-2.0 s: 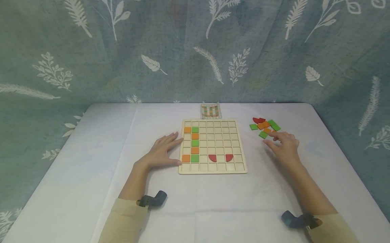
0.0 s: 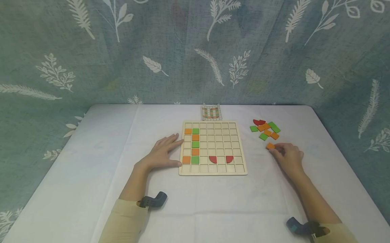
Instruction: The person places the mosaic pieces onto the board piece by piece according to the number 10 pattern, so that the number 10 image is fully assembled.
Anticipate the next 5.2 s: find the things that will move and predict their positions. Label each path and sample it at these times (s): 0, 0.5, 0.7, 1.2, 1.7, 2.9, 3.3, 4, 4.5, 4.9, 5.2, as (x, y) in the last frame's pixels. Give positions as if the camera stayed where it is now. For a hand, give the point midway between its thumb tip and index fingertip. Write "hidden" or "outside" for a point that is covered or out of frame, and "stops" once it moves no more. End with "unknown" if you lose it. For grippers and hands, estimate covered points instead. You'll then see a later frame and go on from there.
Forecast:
orange square tile: (271, 146) (258, 148) (254, 148) (241, 149) (233, 150) (208, 156) (204, 159) stops
right hand: (265, 148) (252, 149) (248, 150) (236, 151) (226, 153) (202, 158) (198, 160) (198, 161) (202, 155) (213, 147) (225, 142)

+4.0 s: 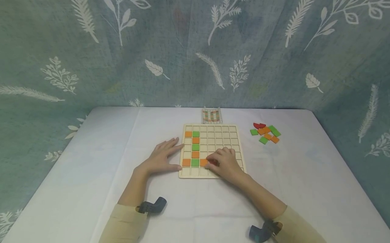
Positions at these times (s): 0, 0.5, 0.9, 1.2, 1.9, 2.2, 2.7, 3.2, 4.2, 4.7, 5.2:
orange square tile: (275, 140) (275, 140) (275, 140) (275, 140) (275, 140) (275, 140) (275, 139) (272, 142) (260, 140) (251, 140) (238, 144)
right hand: (198, 163) (202, 158) (213, 149) (225, 145) (253, 139) (263, 138) (269, 140) (268, 144) (255, 142) (245, 142) (232, 146)

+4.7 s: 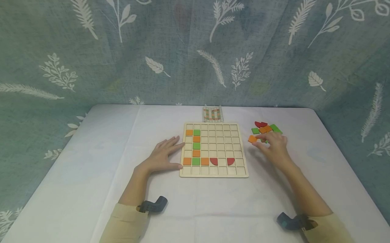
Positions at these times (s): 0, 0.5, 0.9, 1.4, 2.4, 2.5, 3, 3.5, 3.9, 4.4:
orange square tile: (252, 139) (239, 143) (227, 152) (222, 162) stops
right hand: (247, 141) (234, 145) (221, 153) (216, 163) (222, 155) (224, 153) (240, 141) (255, 138) (258, 139) (255, 140)

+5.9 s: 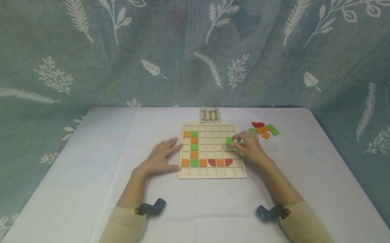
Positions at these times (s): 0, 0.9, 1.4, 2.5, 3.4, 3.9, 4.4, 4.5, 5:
green square tile: (230, 142) (212, 153) stops
green square tile: (252, 130) (252, 130) (252, 130) (252, 130) (252, 130) (251, 132) (248, 137) (247, 138) (239, 143)
right hand: (223, 142) (206, 153) (205, 154) (216, 146) (243, 133) (246, 132) (243, 137) (243, 138) (234, 144)

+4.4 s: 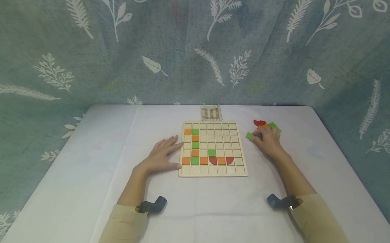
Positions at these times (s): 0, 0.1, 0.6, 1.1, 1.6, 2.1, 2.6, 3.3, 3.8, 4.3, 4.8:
green square tile: (249, 136) (249, 136) (240, 142) (235, 146) (231, 156) (231, 155) stops
right hand: (245, 135) (244, 136) (235, 143) (229, 148) (226, 152) (224, 155) (222, 152) (235, 140) (251, 134) (262, 134) (260, 135)

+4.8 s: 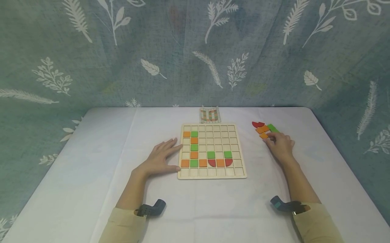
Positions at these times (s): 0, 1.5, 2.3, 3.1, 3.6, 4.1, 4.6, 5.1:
orange square tile: (264, 136) (226, 138) (210, 147) stops
right hand: (259, 136) (219, 140) (204, 146) (208, 145) (219, 141) (234, 136) (247, 134) (252, 131)

